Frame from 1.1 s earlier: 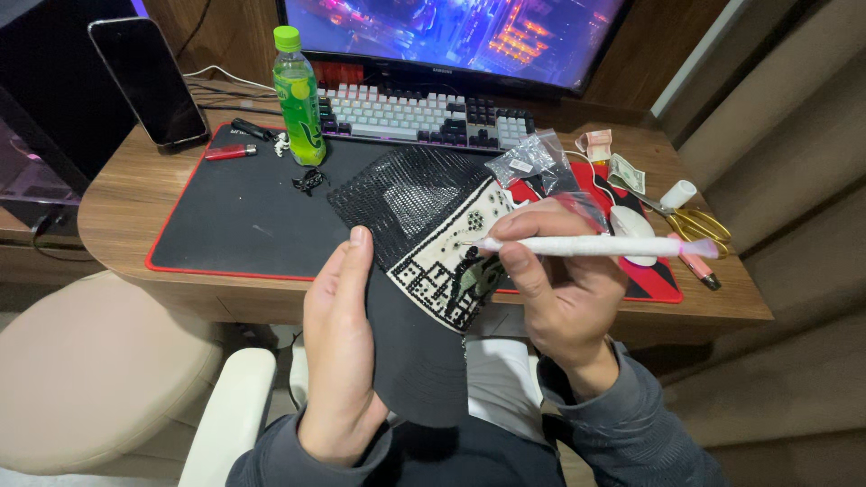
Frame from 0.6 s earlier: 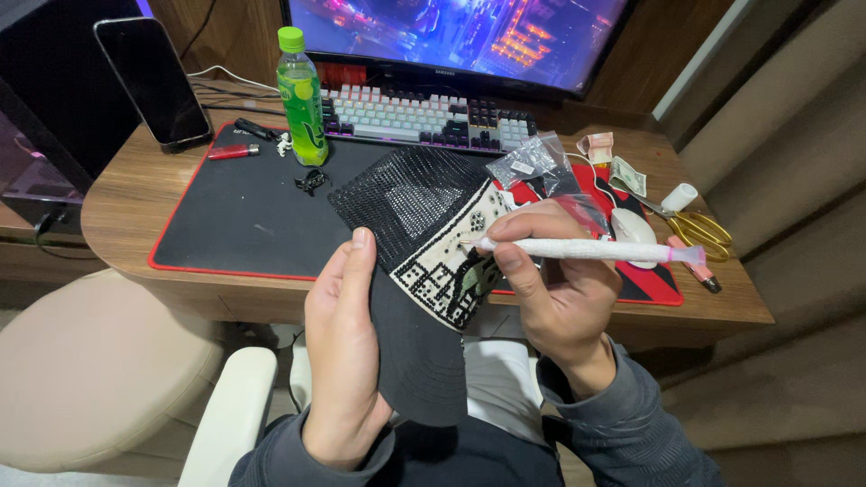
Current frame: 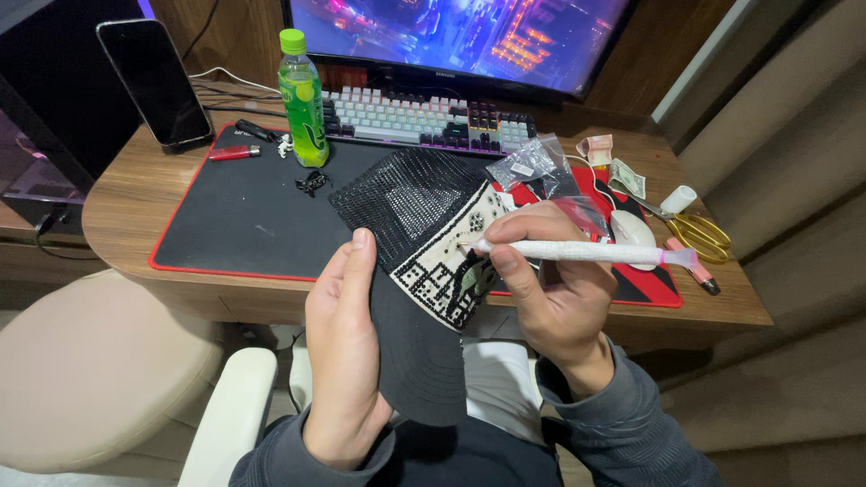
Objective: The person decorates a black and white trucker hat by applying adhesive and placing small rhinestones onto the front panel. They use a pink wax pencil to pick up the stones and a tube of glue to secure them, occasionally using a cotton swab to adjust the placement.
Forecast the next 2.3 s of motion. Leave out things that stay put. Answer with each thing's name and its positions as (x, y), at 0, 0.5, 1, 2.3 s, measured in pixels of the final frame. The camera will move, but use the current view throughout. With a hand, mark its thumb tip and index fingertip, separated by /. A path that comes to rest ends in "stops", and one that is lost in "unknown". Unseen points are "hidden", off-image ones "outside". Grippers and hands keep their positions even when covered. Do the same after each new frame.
black and white trucker hat: (425, 271) (424, 271) (399, 252) (326, 220)
white and pink wax pencil: (586, 252) (601, 239) (599, 169) (493, 204)
left hand: (362, 236)/(388, 257) (361, 232)/(389, 256) (328, 218)/(362, 208) (235, 198)/(268, 169)
right hand: (502, 245)/(498, 238) (521, 236)/(514, 230) (551, 167)/(545, 168) (468, 216)/(466, 218)

